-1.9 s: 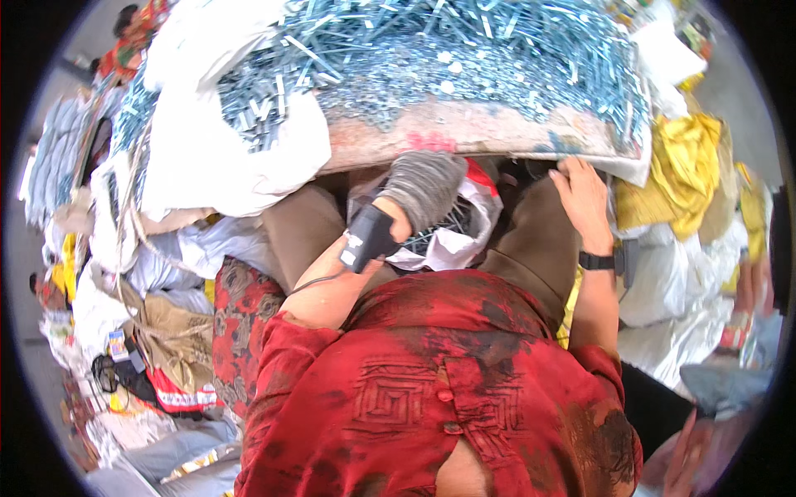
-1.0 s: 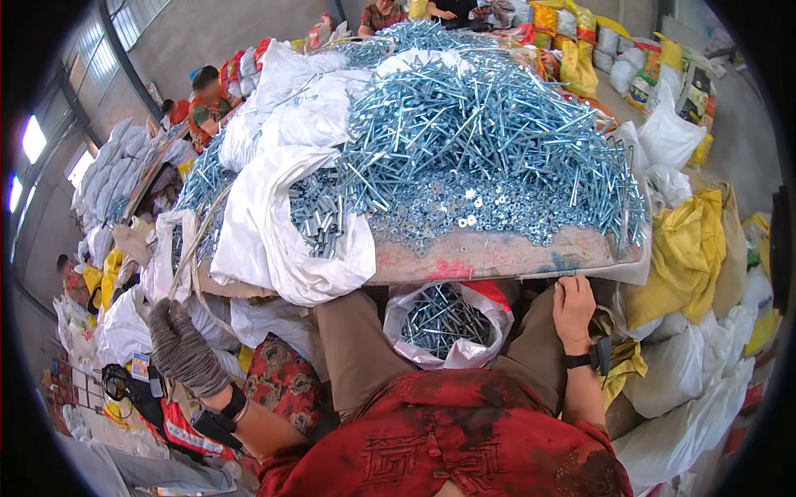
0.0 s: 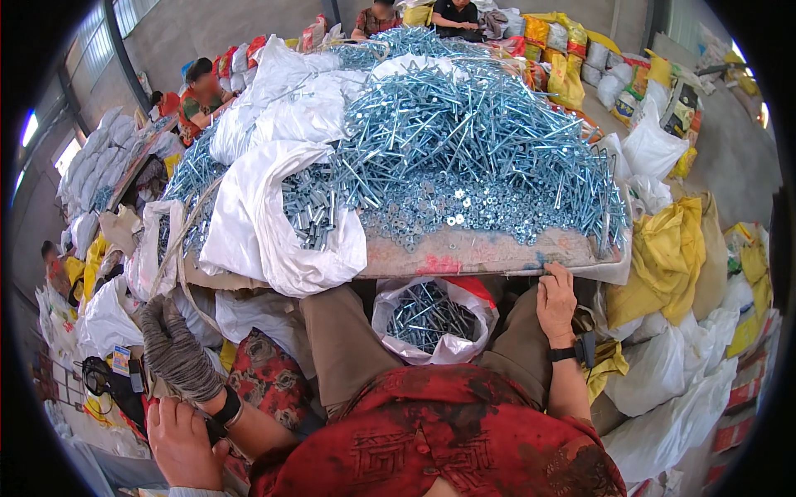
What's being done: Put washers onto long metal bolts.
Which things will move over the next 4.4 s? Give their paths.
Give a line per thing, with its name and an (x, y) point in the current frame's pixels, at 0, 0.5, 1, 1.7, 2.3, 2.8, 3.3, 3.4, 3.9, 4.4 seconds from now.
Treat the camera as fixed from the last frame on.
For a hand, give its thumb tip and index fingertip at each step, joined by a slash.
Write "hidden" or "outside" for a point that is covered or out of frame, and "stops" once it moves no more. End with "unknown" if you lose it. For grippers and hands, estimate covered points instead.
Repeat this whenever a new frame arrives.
left hand: (168, 303)/(159, 299) (169, 306)/(162, 301) (224, 437)/(217, 429) (175, 289)/(169, 285) (184, 280)/(178, 277) (198, 272)/(190, 265) (190, 269)/(183, 262) (196, 272)/(189, 265) (361, 211)/(349, 206) (380, 214)/(368, 199)
right hand: (545, 284)/(545, 279) (551, 282)/(550, 276) (550, 276)/(549, 270) (550, 283)/(547, 277) (551, 282)/(550, 276) (543, 271)/(544, 262) (529, 269)/(528, 264) stops

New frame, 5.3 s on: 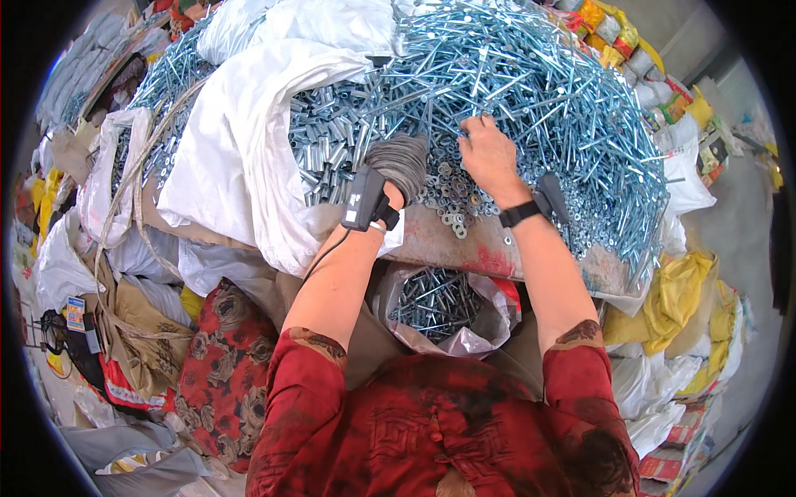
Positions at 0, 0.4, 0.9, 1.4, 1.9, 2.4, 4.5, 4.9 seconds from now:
long metal bolt: hidden (460, 140) (544, 248) (543, 254) (570, 258) (559, 280) (452, 225) (443, 207)
handful of short metal sleeves: hidden hidden hidden hidden (457, 236) (469, 271) (460, 276) (457, 264)
left hand: (413, 157)/(416, 147) (416, 159)/(421, 149) (437, 160)/(428, 158) (410, 159)/(404, 147) (459, 218)/(477, 214) (472, 255)/(484, 253) (469, 251)/(474, 259) (466, 247)/(469, 249)
right hand: (461, 138)/(463, 132) (485, 152)/(486, 147) (568, 245)/(569, 244) (561, 255)/(564, 251) (618, 268)/(603, 258) (625, 286)/(604, 274) (507, 241)/(511, 231) (511, 229)/(500, 214)

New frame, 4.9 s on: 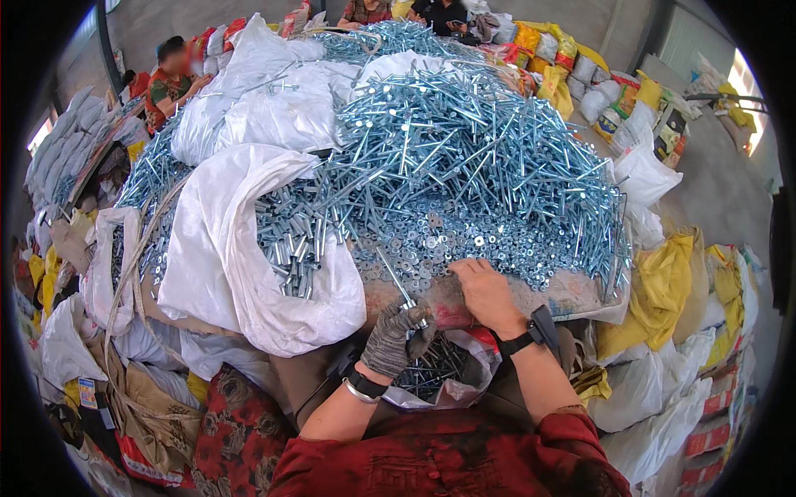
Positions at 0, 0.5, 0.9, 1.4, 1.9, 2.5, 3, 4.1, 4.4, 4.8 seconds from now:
long metal bolt: (396, 278) (370, 264) (387, 274) (394, 278) (417, 285) (438, 288) (408, 287) (405, 286) (408, 286) (403, 282)
handful of short metal sleeves: (417, 324) (391, 306) (404, 316) (406, 322) (423, 332) (443, 334) (423, 338) (425, 335) (427, 336) (423, 331)
left hand: (420, 308)/(426, 310) (387, 283)/(402, 290) (401, 291)/(412, 302) (412, 297)/(416, 305) (431, 311)/(428, 318) (456, 313)/(454, 320) (432, 319)/(432, 320) (429, 316)/(431, 318) (431, 317)/(433, 319) (428, 311)/(430, 314)
right hand: (468, 282)/(455, 271) (478, 274)/(464, 262) (486, 268)/(479, 260) (466, 280)/(467, 273) (590, 344)/(590, 344) (579, 328)/(574, 328) (540, 278)/(536, 272) (469, 278)/(458, 275) (452, 283)/(454, 277) (480, 277)/(479, 271)

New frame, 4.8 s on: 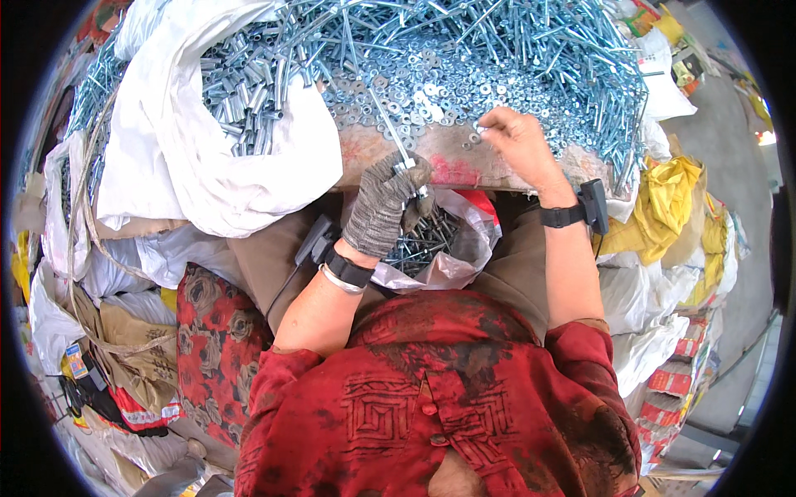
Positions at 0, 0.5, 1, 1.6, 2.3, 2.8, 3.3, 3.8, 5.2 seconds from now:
long metal bolt: (392, 129) (436, 158) (478, 195) (485, 193) (455, 163) (482, 191) (485, 176) (464, 159) hidden
small flat metal washer: (480, 129) (498, 152) (520, 183) (515, 174) hidden hidden hidden hidden hidden
small metal ring washer: hidden hidden hidden hidden (503, 133) (513, 173) hidden hidden hidden
left hand: (426, 167)/(426, 172) (440, 203)/(432, 197) (454, 226)/(444, 211) (459, 229)/(453, 213) (449, 209)/(442, 200) (456, 228)/(455, 205) (466, 221)/(467, 203) (447, 201)/(439, 190) (444, 210)/(442, 204)
right hand: (485, 136)/(483, 129) (475, 149)/(480, 151) (529, 186)/(527, 189) (515, 168)/(499, 167) (502, 133)/(512, 128) (515, 171)/(507, 166) (461, 186)/(458, 189) (506, 167)/(461, 153) (536, 102)/(542, 107)

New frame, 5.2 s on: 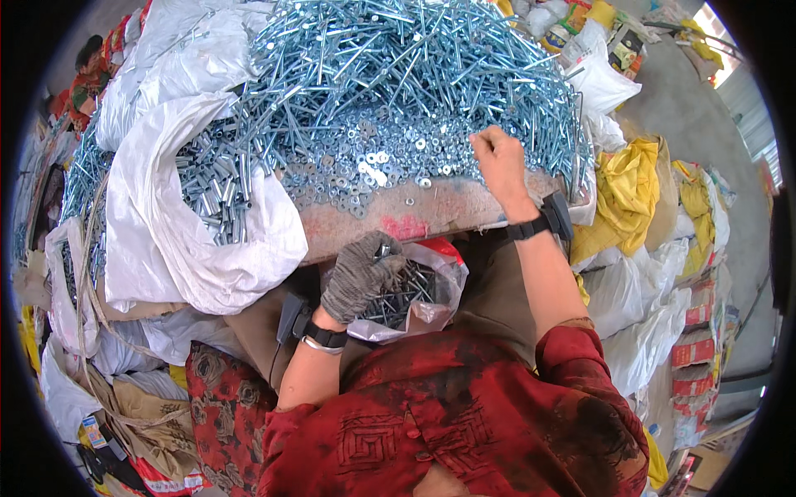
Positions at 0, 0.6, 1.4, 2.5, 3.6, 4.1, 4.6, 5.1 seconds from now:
long metal bolt: hidden (470, 142) (414, 242) (369, 230) (347, 216) (372, 214) (433, 240) (417, 219)
handful of short metal sleeves: (382, 252) (384, 266) (368, 255) (404, 271) (385, 263) (393, 267) hidden hidden
small flat metal washer: hidden hidden hidden hidden hidden hidden (453, 225) (413, 243)
left hand: (401, 261)/(399, 255) (385, 242)/(394, 250) (355, 228)/(381, 233) (400, 254)/(408, 257) (375, 235)/(387, 244) (394, 245)/(398, 255) (415, 275)/(403, 263) (417, 268)/(411, 262)
right hand: (465, 139)/(473, 142) (468, 176)/(474, 182) (449, 255)/(447, 251) (409, 212)/(412, 192) (414, 200)/(417, 191) (415, 198)/(424, 192) (455, 217)/(455, 220) (439, 182)/(444, 179)

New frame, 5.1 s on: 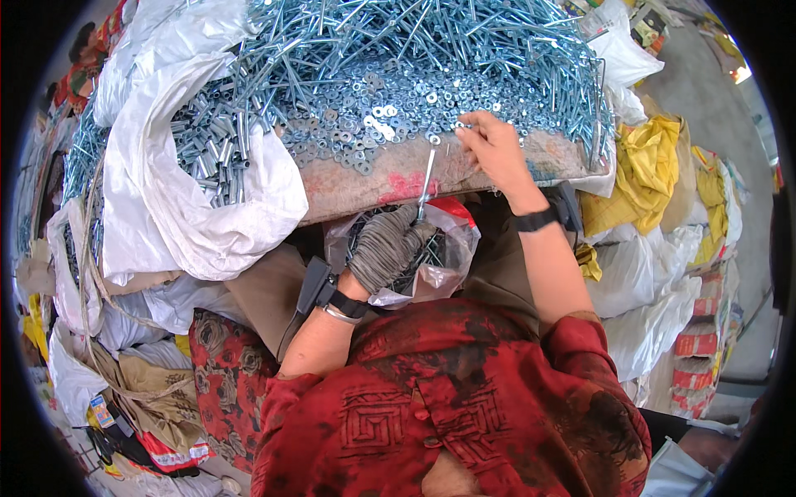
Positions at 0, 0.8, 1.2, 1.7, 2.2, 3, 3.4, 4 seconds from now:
long metal bolt: (428, 178) (422, 203) (445, 200) (443, 196) (440, 191) (443, 189) (439, 240) hidden
small metal ring washer: (461, 125) (453, 183) hidden hidden hidden hidden hidden hidden
left hand: (426, 229)/(420, 223) (412, 237)/(403, 224) (424, 239)/(421, 227) (355, 193)/(355, 187) (426, 232)/(422, 212) (430, 234)/(421, 221) (413, 275)/(419, 252) (414, 216)/(415, 212)
right hand: (453, 139)/(457, 137) (458, 183)/(455, 177) (443, 219)/(437, 215) (383, 237)/(381, 205) (397, 224)/(377, 206) (425, 176)/(443, 193) (416, 251)/(442, 250) (559, 96)/(558, 105)

